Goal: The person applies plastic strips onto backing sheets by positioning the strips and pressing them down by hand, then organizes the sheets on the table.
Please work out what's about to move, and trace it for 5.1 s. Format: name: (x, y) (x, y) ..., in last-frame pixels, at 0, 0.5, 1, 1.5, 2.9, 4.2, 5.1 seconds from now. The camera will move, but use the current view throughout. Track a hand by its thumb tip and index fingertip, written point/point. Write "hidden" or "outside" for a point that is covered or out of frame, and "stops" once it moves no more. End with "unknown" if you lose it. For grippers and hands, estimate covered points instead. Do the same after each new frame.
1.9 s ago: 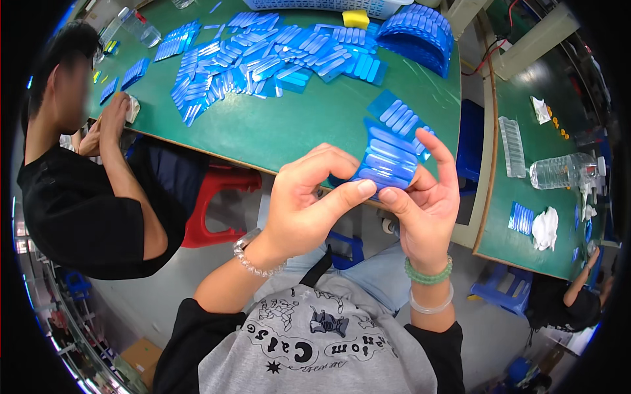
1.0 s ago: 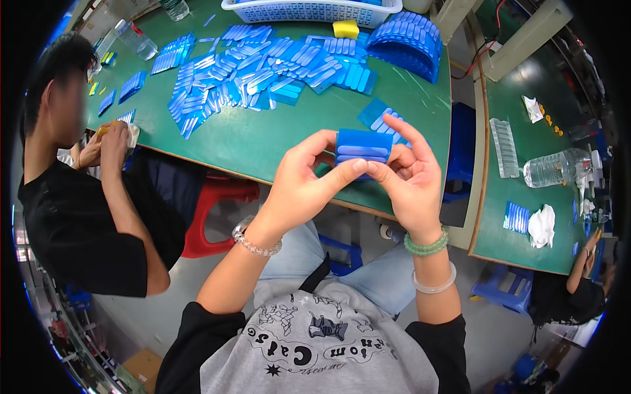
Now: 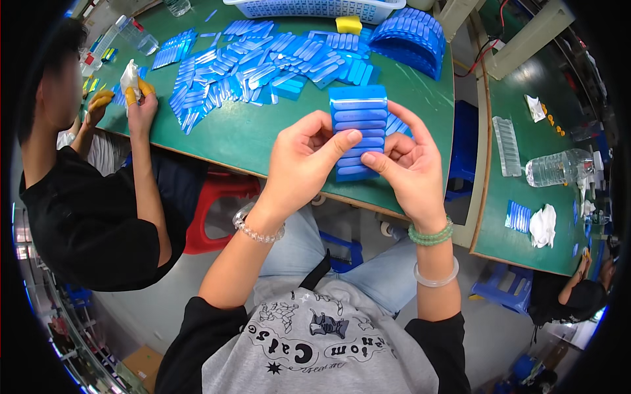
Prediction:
blue backing sheet full of strips: (359, 132) (360, 135) (355, 171) (357, 171) (328, 175) (248, 132) (248, 132)
left hand: (358, 138)/(352, 136) (359, 157)/(353, 139) (319, 173)/(338, 154) (318, 176)/(316, 164) (311, 190)/(305, 115) (240, 128)/(237, 109) (306, 166)/(309, 140)
right hand: (366, 156)/(387, 105) (367, 167)/(388, 110) (383, 174)/(377, 147) (383, 179)/(381, 161) (350, 186)/(345, 141) (294, 91)/(306, 58) (372, 174)/(376, 119)

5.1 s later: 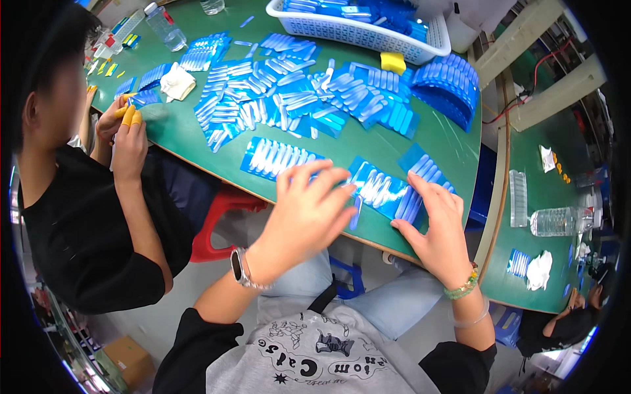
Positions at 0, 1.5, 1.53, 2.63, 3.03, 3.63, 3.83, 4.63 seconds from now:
blue backing sheet with many strips: (388, 193) (392, 225) (393, 228) (403, 256) (402, 261) (405, 268) (411, 273) (414, 273)
blue plastic strip: hidden (438, 243) (438, 241) (441, 245) (436, 245) (425, 281) (422, 274) (406, 281)
blue plastic strip: (355, 213) hidden hidden (407, 221) stops
left hand: (341, 207)/(349, 184) (353, 251)/(369, 255) (355, 253)/(371, 258) (382, 277)/(370, 233) (391, 277)/(376, 234) (395, 279)/(390, 230) (402, 283)/(393, 234) (404, 292)/(396, 243)
right hand: (401, 221)/(414, 173) (391, 277)/(435, 252) (391, 274)/(434, 249) (399, 282)/(450, 252) (404, 281)/(452, 249) (438, 285)/(433, 276) (433, 286)/(436, 263) (422, 287)/(439, 258)

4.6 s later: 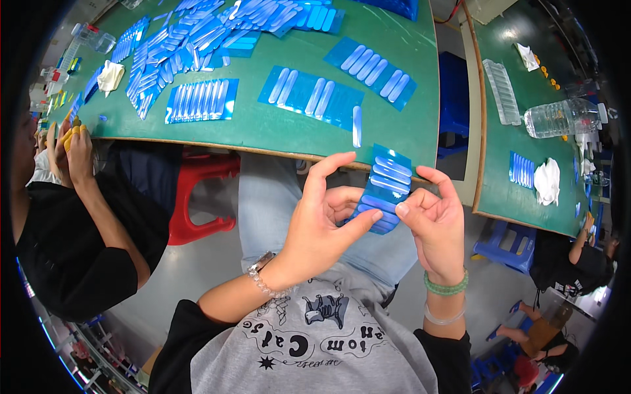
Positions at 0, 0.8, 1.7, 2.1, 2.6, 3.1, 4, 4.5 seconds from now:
blue backing sheet with many strips: (385, 191) (384, 189) (320, 167) (365, 190) (373, 189) (371, 188) (357, 179) (374, 190)
blue plastic strip: (380, 204) hidden (320, 185) (363, 211) (367, 211) (369, 210) (360, 202) hidden
blue plastic strip: (357, 126) (357, 126) (383, 167) (368, 201) (368, 201) (369, 199) (359, 189) hidden
left hand: (376, 217)/(349, 155) (369, 206)/(341, 156) (315, 193)/(283, 128) (353, 219)/(320, 141) (360, 221)/(329, 147) (360, 207)/(333, 147) (350, 198)/(316, 143) (357, 214)/(313, 145)
right hand: (401, 208)/(417, 168) (389, 209)/(418, 161) (392, 192)/(396, 174) (386, 206)/(408, 152) (387, 204)/(412, 155) (387, 202)/(418, 149) (437, 188)/(478, 163) (379, 214)/(407, 159)

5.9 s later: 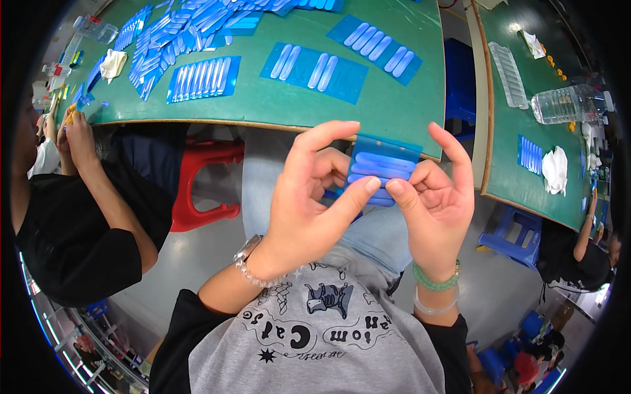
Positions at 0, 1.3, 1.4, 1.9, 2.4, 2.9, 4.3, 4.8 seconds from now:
left hand: (373, 187)/(348, 123) (375, 184)/(330, 108) (376, 186)/(333, 109) (375, 193)/(365, 159) (377, 189)/(353, 124) (375, 192)/(351, 129) (367, 170)/(339, 117) (372, 169)/(335, 107)
right hand: (393, 183)/(429, 127) (399, 180)/(405, 160) (400, 181)/(406, 159) (393, 188)/(411, 164) (399, 185)/(407, 177) (397, 181)/(404, 176) (444, 156)/(439, 148) (393, 177)/(415, 124)

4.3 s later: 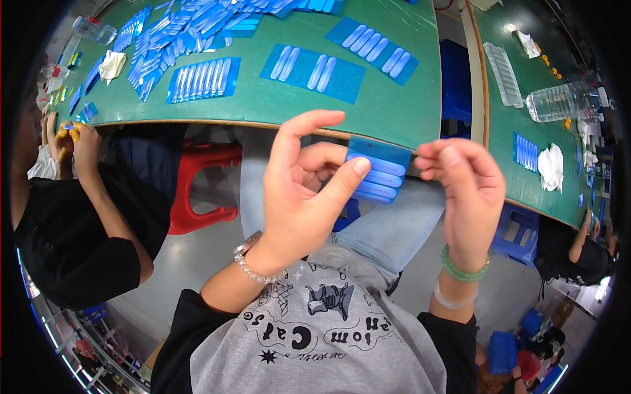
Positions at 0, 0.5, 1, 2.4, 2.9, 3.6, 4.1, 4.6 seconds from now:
blue backing sheet with many strips: (377, 171) (377, 171) (370, 172) (363, 141) (344, 139) (340, 137) (323, 151) (282, 115)
left hand: (366, 167)/(338, 116) (371, 166)/(335, 106) (352, 181)/(328, 123) (328, 161)/(324, 148) (314, 152)/(310, 152) (306, 155)/(301, 127) (251, 173)/(252, 137) (225, 108)/(228, 113)
right hand: (441, 152)/(436, 144) (392, 173)/(412, 121) (373, 174)/(397, 118) (343, 149)/(377, 88) (332, 154)/(362, 95) (322, 156)/(349, 94) (288, 100)/(312, 47) (211, 84)/(229, 21)

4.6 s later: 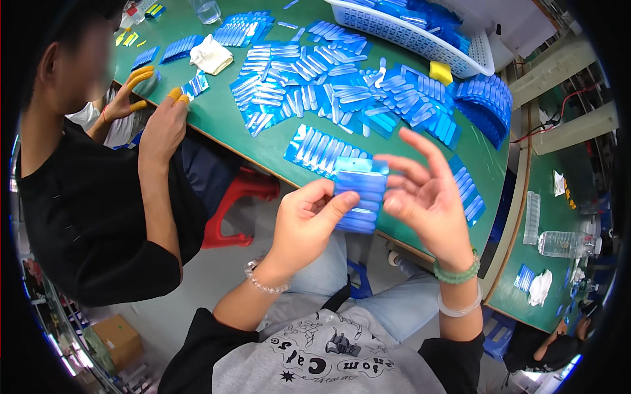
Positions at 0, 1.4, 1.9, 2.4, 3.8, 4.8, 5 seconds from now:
blue backing sheet with many strips: (359, 195) (447, 250) stops
blue backing sheet with few strips: hidden (412, 162) (404, 169) (407, 183) (411, 199) (427, 218) (421, 194)
blue plastic strip: hidden hidden hidden hidden hidden (439, 220) (468, 186)
left hand: (357, 205)/(354, 206) (349, 195)/(356, 181) (375, 195)/(392, 178) (390, 194)/(408, 171) (404, 189)/(409, 177) (421, 239)/(412, 163) (421, 227)/(402, 157)
right hand: (378, 199)/(399, 134) (417, 197)/(428, 173) (416, 211)/(423, 191) (424, 203)/(426, 188) (450, 223)/(457, 198) (450, 222)/(463, 203) (444, 223)/(462, 207)

